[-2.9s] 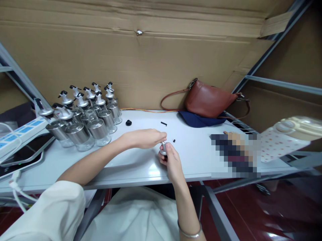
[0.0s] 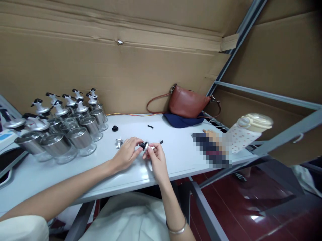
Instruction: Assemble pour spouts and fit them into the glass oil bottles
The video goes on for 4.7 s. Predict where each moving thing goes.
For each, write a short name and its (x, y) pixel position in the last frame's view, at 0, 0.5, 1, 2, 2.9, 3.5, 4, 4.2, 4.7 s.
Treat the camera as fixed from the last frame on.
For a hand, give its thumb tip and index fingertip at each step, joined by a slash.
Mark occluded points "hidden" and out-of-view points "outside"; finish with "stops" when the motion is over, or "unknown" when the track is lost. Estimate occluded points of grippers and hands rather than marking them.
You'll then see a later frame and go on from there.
silver pour spout body: (147, 147) (145, 154) (147, 152) (144, 149) (146, 145) (140, 152) (132, 144) (128, 142) (125, 144)
black rubber stopper: (142, 145) (141, 154) (143, 152) (140, 148) (121, 115) (123, 128) (120, 129) stops
left hand: (141, 146)/(142, 146) (142, 155)/(141, 153) (144, 150)/(141, 150) (139, 146)/(139, 150) (123, 116)/(121, 119) (123, 128)/(122, 127) (122, 137)/(124, 135) (125, 142)/(129, 137) (127, 146)/(128, 142)
right hand: (147, 146)/(147, 148) (144, 147)/(146, 159) (149, 149)/(148, 160) (147, 150)/(145, 157) (147, 148)/(141, 150) (142, 152)/(138, 150) (136, 150)/(132, 147) (129, 155)/(126, 147) (130, 157)/(125, 148)

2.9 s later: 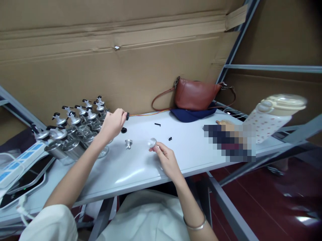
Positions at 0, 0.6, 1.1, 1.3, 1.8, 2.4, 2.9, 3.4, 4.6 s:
silver pour spout body: (152, 143) (147, 150) (141, 143) (137, 141) (135, 143) stops
black rubber stopper: (126, 116) (131, 129) (129, 130) stops
glass oil bottle with steel sleeve: (77, 151) (77, 151) (77, 151) (77, 151) (77, 151) (77, 151) (77, 151) (88, 162) (150, 162)
silver pour spout body: (58, 133) (58, 133) (58, 133) (58, 133) (58, 133) (58, 133) (58, 133) (68, 144) (146, 138)
black plastic spout lever: (51, 127) (51, 127) (51, 127) (51, 127) (51, 127) (51, 127) (51, 127) (60, 137) (148, 129)
left hand: (128, 117)/(127, 121) (131, 129)/(131, 128) (130, 137)/(133, 135) (133, 142)/(137, 137) (136, 146)/(137, 142) (123, 136)/(124, 130) (53, 138)/(37, 138) (66, 149)/(65, 143) (146, 145)/(153, 138)
right hand: (154, 146)/(149, 148) (151, 150)/(146, 148) (145, 149)/(141, 146) (139, 154)/(135, 147) (140, 155)/(134, 148) (140, 155)/(138, 141) (145, 149)/(149, 135) (158, 157)/(163, 144) (148, 143)/(142, 140)

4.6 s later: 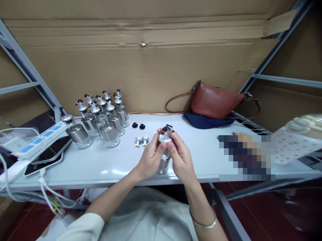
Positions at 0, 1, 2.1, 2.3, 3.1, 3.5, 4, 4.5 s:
glass oil bottle with steel sleeve: (163, 161) (142, 161) (94, 139) stops
silver pour spout body: (165, 137) (182, 135) (167, 145) (166, 146) (165, 150) (166, 154) (167, 156) (172, 161)
black rubber stopper: hidden (178, 142) (165, 150) (164, 151) (164, 156) (164, 159) (166, 160) (170, 168)
black plastic spout lever: (167, 129) (185, 125) (167, 137) (166, 138) (163, 142) (165, 145) hidden hidden
left hand: (165, 144)/(170, 138) (134, 138)/(144, 136) (108, 131)/(97, 122) (162, 157)/(166, 144) (166, 156)/(166, 152) (169, 158)/(166, 154) (170, 160)/(169, 155) (174, 168)/(175, 165)
right hand: (168, 142)/(160, 138) (186, 137)/(175, 134) (165, 146)/(162, 145) (165, 147)/(162, 144) (168, 148)/(164, 141) (169, 149)/(162, 141) (171, 148)/(164, 149) (175, 146)/(169, 150)

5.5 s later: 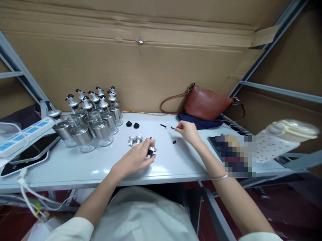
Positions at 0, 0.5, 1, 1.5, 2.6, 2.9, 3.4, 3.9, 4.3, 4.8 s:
silver pour spout body: (152, 149) (152, 148) (153, 149) (153, 148) (153, 149) (154, 148) (155, 150) (156, 154) (156, 155) (157, 157)
black rubber stopper: (150, 153) (150, 152) (152, 153) (151, 152) (152, 153) (151, 153) (151, 153) (151, 156) (151, 157) (153, 159)
black plastic spout lever: (163, 126) (163, 126) (164, 124) (171, 127) stops
small black spout cap: (151, 139) (152, 139) hidden hidden hidden (155, 140) (161, 147) (161, 151) (162, 152) (164, 153)
left hand: (153, 155)/(153, 149) (154, 155)/(154, 149) (154, 156)/(154, 149) (154, 156)/(155, 149) (154, 157)/(154, 150) (154, 157)/(153, 149) (152, 156)/(156, 151) (156, 160)/(159, 156) (155, 162)/(157, 161) (157, 164)/(157, 163)
right hand: (175, 129)/(177, 131) (171, 126)/(170, 128) (161, 122)/(162, 120) (173, 128)/(175, 129) (169, 126)/(169, 128) (160, 145)/(157, 145) (162, 148)/(161, 147) (162, 150)/(158, 149) (164, 151)/(162, 155) (164, 150)/(166, 160)

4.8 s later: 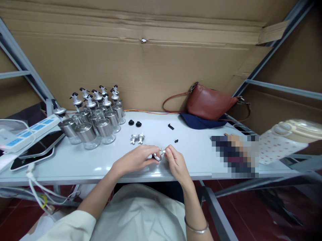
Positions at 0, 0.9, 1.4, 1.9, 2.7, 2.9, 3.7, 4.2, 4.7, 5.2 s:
silver pour spout body: (159, 155) (152, 143) (152, 144) (152, 144) (152, 147) (154, 148) (161, 150) (159, 154) (160, 165) (185, 148)
black rubber stopper: (155, 157) (148, 147) (147, 147) (148, 148) (149, 150) (151, 153) (158, 149) (155, 153) (153, 164) (141, 139)
small black spout cap: (166, 151) (179, 143) (182, 143) (180, 143) stops
left hand: (159, 162)/(159, 161) (155, 149)/(151, 148) (154, 150)/(150, 148) (155, 151)/(152, 149) (155, 153)/(153, 151) (154, 156)/(154, 151) (158, 150)/(158, 149) (153, 149)/(150, 154) (151, 159)/(148, 163) unknown
right hand: (166, 148)/(168, 158) (183, 141)/(179, 145) (181, 141)/(183, 144) (182, 141)/(180, 144) (182, 145)/(178, 145) (172, 145)/(171, 146) (163, 146)/(166, 159) (162, 156)/(158, 156) (165, 166)/(159, 163) (186, 151)/(178, 160)

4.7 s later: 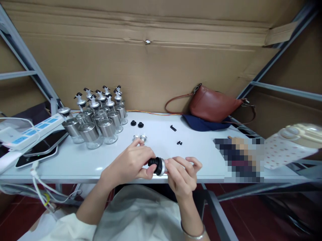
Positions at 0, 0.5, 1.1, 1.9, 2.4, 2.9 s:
silver pour spout body: (163, 167) (188, 149) (162, 150) stops
black rubber stopper: (156, 165) (143, 140) (137, 127) (137, 125) (140, 126) (139, 125)
right hand: (168, 168)/(162, 165) (189, 153)/(181, 162) (166, 150)/(162, 155) (165, 152)/(162, 156) (165, 152)/(162, 157) (165, 152)/(162, 152)

